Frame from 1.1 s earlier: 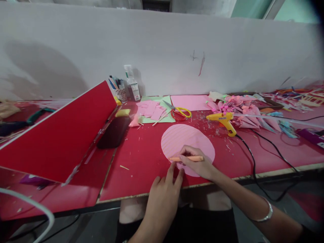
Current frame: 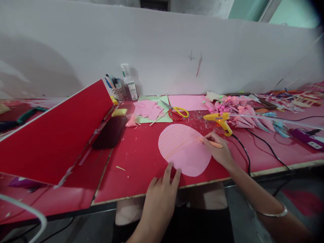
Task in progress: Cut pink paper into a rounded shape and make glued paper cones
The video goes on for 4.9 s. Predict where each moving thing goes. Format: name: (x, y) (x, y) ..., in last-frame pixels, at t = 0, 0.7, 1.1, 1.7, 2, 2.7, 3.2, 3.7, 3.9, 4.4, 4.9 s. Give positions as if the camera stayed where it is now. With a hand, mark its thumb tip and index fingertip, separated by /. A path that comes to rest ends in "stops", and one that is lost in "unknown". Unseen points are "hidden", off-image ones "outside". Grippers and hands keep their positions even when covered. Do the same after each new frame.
orange marker pen: (211, 143) (188, 163) (188, 163) (202, 155) (216, 150) (200, 161) (191, 163) (209, 155) (217, 154) (222, 159) (192, 168)
left hand: (164, 185)/(177, 170) (168, 187)/(179, 170) (168, 188)/(178, 171) (165, 188)/(178, 170) (165, 189)/(178, 171) (168, 190)/(179, 172) (168, 190)/(178, 172) (166, 190)/(179, 173) (165, 190)/(178, 172) (167, 189)/(178, 172) (169, 190)/(177, 176)
right hand: (204, 139)/(205, 143) (181, 160)/(183, 164) (180, 161)/(181, 164) (195, 152)/(196, 156) (208, 147)/(209, 150) (193, 157)/(193, 160) (183, 161)/(185, 165) (201, 152)/(202, 156) (209, 150)/(210, 153) (210, 151)/(209, 153) (186, 165)/(187, 170)

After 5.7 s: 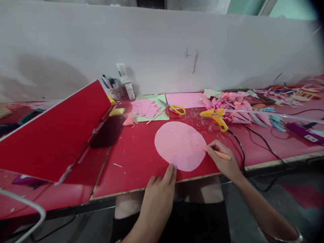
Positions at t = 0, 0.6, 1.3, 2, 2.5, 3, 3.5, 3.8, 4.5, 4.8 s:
round pink paper cutout: (180, 145) (180, 145) (180, 145) (180, 145) (180, 145) (180, 145) (179, 145) (171, 142) (149, 150) (147, 161)
orange marker pen: (215, 152) (220, 151) (189, 164) (192, 162) (215, 154) (227, 152) (204, 173) (197, 167) (180, 165) (181, 171)
left hand: (162, 185)/(175, 169) (162, 186)/(175, 168) (160, 184)/(174, 167) (162, 184)/(176, 168) (162, 183)/(176, 168) (162, 182)/(176, 169) (146, 173)/(159, 161) (133, 157)/(147, 149) (148, 131)/(147, 125) (144, 138)/(139, 134)
right hand: (207, 148)/(209, 152) (211, 145)/(211, 148) (181, 161)/(183, 165) (185, 160)/(186, 164) (206, 149)/(208, 153) (222, 145)/(222, 148) (198, 171)/(192, 165) (190, 167)/(185, 160) (176, 166)/(170, 164) (173, 181)/(169, 171)

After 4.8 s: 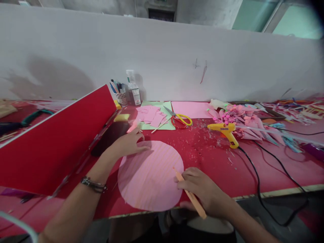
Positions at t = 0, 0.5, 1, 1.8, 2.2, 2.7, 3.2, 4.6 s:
round pink paper cutout: (151, 175) (164, 155) (159, 154) stops
orange marker pen: (190, 194) (195, 173) (186, 159) (188, 164) (190, 153) (194, 142) (196, 139) (194, 157)
left hand: (148, 148)/(143, 143) (158, 146)/(161, 138) (164, 160)/(168, 147) (168, 163)/(171, 152) (167, 163)/(170, 153) (168, 162)/(172, 151) stops
right hand: (181, 205)/(176, 191) (188, 179)/(183, 168) (176, 161)/(177, 164) (177, 164)/(185, 168) (179, 152)/(187, 157) (185, 139)/(190, 144) (188, 135)/(191, 140) (183, 160)/(190, 161)

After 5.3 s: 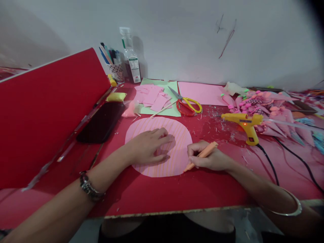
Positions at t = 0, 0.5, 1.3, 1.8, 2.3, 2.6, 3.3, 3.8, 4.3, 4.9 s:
orange marker pen: (201, 157) (206, 148) (204, 142) (208, 134) (209, 133) (210, 134) (207, 146) (207, 144) (208, 138) (214, 128)
left hand: (168, 157)/(174, 141) (172, 162)/(174, 142) (172, 168)/(174, 142) stops
right hand: (189, 161)/(197, 163) (192, 150)/(199, 155) (192, 142)/(198, 147) (197, 128)/(201, 135) (199, 128)/(203, 135) (199, 130)/(203, 137) (195, 147)/(202, 152) (196, 145)/(200, 150) (198, 137)/(202, 144) (203, 123)/(201, 124)

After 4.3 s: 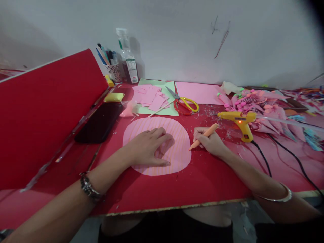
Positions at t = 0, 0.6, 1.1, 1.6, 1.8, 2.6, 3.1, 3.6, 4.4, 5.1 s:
round pink paper cutout: (157, 146) (157, 146) (156, 150) (180, 160) (183, 161) (186, 159) stops
orange marker pen: (204, 136) (209, 126) (203, 166) (220, 161) (201, 154) (184, 146) (174, 141) (181, 139) (203, 128) (172, 145)
left hand: (169, 165)/(172, 140) (169, 165)/(171, 140) (178, 164)/(172, 143) (130, 152)/(146, 145) (130, 171)/(152, 158) (148, 170)/(165, 154) (149, 168)/(165, 153) (147, 168)/(165, 153) (146, 168)/(164, 154) (146, 169)/(159, 155)
right hand: (195, 135)/(199, 142) (200, 122)/(198, 122) (190, 158)/(181, 150) (203, 155)/(200, 155) (193, 156)/(189, 142) unknown

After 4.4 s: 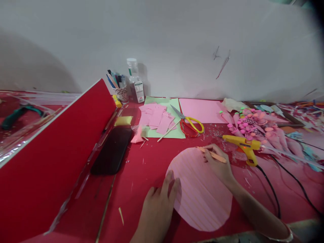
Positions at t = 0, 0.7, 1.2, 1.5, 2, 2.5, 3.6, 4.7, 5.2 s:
orange marker pen: (212, 155) (186, 175) (193, 172) (203, 166) (214, 158) (202, 177) (193, 181) (222, 163) (193, 196)
left hand: (160, 197)/(176, 180) (161, 198)/(172, 181) (159, 198)/(171, 181) (159, 196)/(171, 179) (159, 199)/(171, 181) (159, 203)/(171, 186) (160, 205)/(171, 189) (156, 209)/(170, 189) (154, 217)/(170, 194)
right hand: (206, 151)/(205, 151) (180, 174)/(176, 175) (187, 169)/(184, 171) (196, 163)/(193, 165) (208, 154)/(207, 157) (192, 172)/(189, 169) (187, 178)/(184, 180) (215, 159)/(214, 160) (186, 195)/(181, 192)

